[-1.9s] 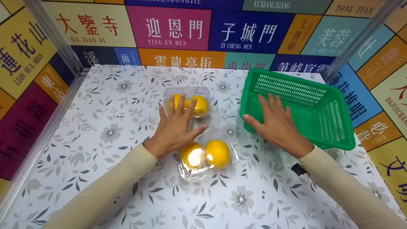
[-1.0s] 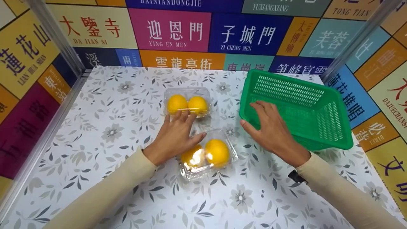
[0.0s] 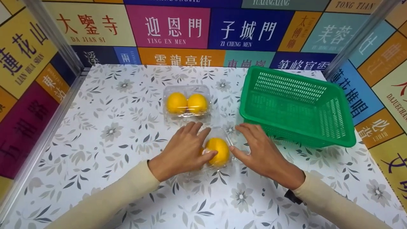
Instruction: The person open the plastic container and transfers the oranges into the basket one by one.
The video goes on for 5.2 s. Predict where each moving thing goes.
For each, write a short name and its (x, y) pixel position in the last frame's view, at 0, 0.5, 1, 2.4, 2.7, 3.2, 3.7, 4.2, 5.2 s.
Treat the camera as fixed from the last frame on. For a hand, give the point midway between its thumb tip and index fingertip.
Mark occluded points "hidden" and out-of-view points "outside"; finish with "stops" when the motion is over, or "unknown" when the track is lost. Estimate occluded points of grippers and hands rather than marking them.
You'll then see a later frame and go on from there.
clear plastic clamshell container: (207, 154) (207, 152) (207, 152) (207, 149) (208, 148) (210, 146) stops
left hand: (217, 138) (225, 147) (226, 150) (230, 150) (231, 151) (235, 150) (236, 149) (235, 149) (216, 149)
right hand: (236, 135) (234, 146) (232, 151) (232, 147) (232, 147) (235, 145) stops

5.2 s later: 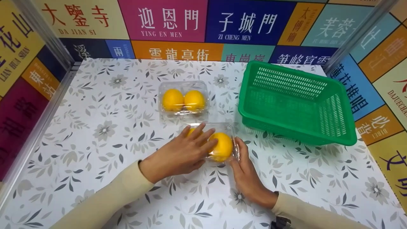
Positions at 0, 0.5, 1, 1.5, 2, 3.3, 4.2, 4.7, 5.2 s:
clear plastic clamshell container: (209, 144) (208, 143) (209, 143) (208, 143) (209, 142) (208, 138) stops
left hand: (214, 148) (206, 147) (202, 147) (203, 147) (202, 146) (186, 103) (185, 108) (185, 115) (185, 123)

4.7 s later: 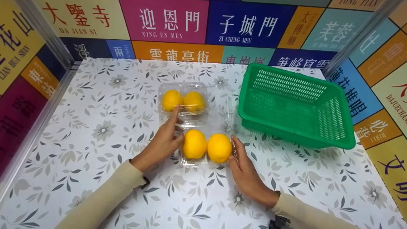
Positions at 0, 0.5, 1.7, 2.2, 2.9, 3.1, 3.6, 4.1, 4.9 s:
orange: (219, 148) (219, 148) (219, 148) (219, 148) (219, 147) (218, 146) (220, 140) (229, 130) (250, 110)
left hand: (185, 117) (185, 124) (186, 139) stops
right hand: (235, 142) (235, 142) (235, 143) (228, 144) (220, 142) (219, 142) (222, 136) (231, 125) (251, 103)

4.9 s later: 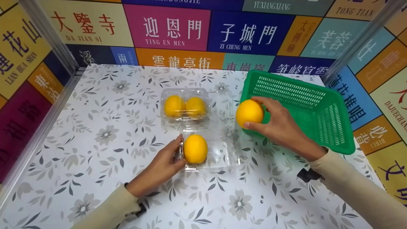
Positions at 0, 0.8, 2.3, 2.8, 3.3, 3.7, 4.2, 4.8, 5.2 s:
orange: (250, 114) (259, 107) (260, 108) (273, 115) stops
right hand: (251, 109) (259, 100) (260, 104) (258, 91) (248, 83) (236, 91) (222, 106) (208, 128) (202, 140)

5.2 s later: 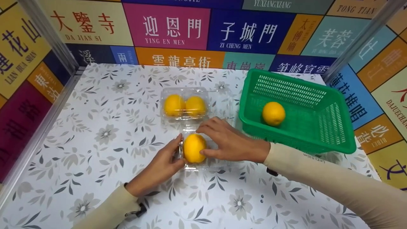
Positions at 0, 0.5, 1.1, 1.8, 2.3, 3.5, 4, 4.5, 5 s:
orange: (195, 148) (195, 148) (195, 148) (199, 144) (206, 132) (243, 92) (256, 88) (271, 86) (281, 88)
right hand: (202, 140) (199, 147) (197, 149) (200, 142) (208, 129) (244, 88) (258, 83) (273, 82) (283, 85)

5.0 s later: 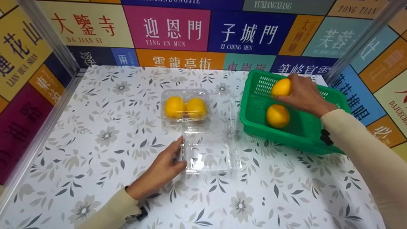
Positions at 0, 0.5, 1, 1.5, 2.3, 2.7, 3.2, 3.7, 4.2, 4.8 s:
orange: (282, 90) (294, 96) (298, 102) (298, 109) stops
right hand: (284, 86) (297, 92) (301, 99) (299, 102) (292, 84) (283, 79) (266, 80) (250, 84) (235, 92) (227, 96)

